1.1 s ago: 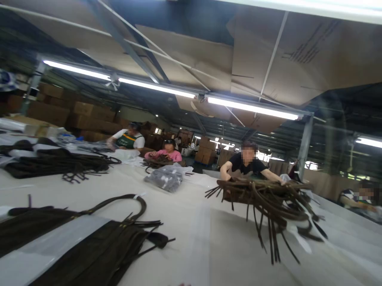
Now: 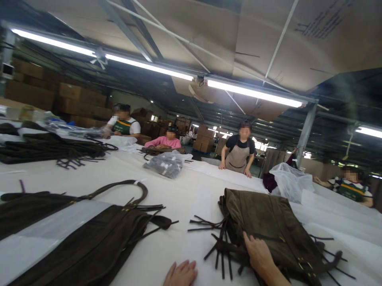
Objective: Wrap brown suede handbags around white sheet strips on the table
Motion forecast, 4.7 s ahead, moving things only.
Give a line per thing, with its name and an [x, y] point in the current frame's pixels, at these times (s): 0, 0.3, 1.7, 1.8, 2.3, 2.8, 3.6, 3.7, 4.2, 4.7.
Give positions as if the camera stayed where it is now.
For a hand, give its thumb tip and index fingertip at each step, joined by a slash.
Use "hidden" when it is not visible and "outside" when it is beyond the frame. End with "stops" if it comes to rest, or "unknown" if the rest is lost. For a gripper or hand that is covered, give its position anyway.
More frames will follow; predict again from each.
brown suede handbag bundle: [269, 226] [271, 233] [279, 261] [274, 254] hidden hidden [270, 241] stops
stack of brown suede handbags: [266, 241] [266, 248] [274, 279] [269, 271] hidden hidden [262, 256] stops
right hand: [251, 252]/[244, 233] [282, 284]/[264, 261] outside/[242, 252] [247, 282]/[238, 243] unknown

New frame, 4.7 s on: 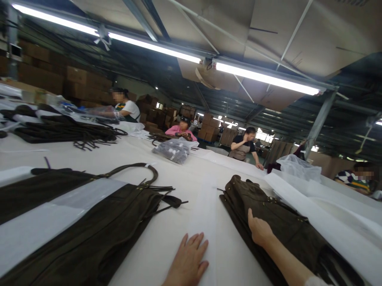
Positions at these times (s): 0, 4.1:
brown suede handbag bundle: [275, 224] outside
right hand: [256, 229]/[250, 211] outside

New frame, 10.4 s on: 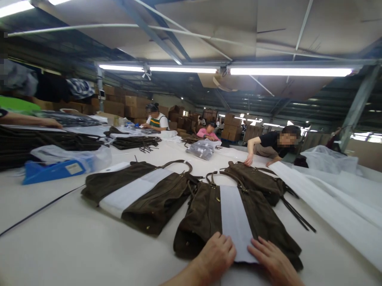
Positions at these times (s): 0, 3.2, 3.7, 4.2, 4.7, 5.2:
white sheet strip: [235, 221] [232, 224] [233, 226] stops
left hand: [233, 261]/[232, 252] [225, 254]/[227, 252] [225, 258]/[230, 254] [227, 260]/[232, 255] [228, 262]/[231, 257] [225, 272]/[222, 268]

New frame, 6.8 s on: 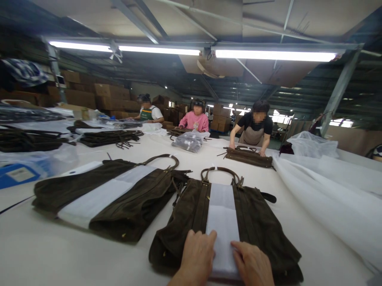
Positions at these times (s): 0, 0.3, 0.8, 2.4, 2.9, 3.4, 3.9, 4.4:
white sheet strip: [223, 226] [222, 219] [224, 207] [225, 216] [223, 216] [221, 214] stops
left hand: [211, 250]/[215, 241] [223, 254]/[227, 237] [230, 230]/[231, 225] [232, 236]/[232, 225] [233, 238]/[230, 228] [236, 234]/[235, 220] stops
right hand: [239, 252]/[232, 245] [238, 248]/[232, 242] [363, 248]/[352, 241] unknown

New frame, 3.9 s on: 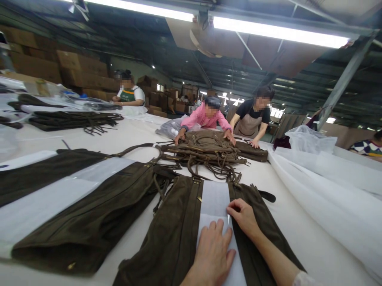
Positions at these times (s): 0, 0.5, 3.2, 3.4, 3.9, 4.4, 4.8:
white sheet strip: [215, 221] [216, 220] [217, 234] stops
piece of clear tape: hidden hidden outside [210, 221] [202, 213] [201, 216] [201, 217]
left hand: [235, 249]/[233, 230] [235, 250]/[233, 230] [222, 268]/[218, 250] [224, 274]/[218, 251] [223, 281]/[214, 253] stops
right hand: [228, 209]/[230, 210] [228, 195]/[232, 200] outside [214, 222]/[212, 222] [203, 210]/[202, 213] [199, 206]/[202, 209] [202, 209]/[203, 214]

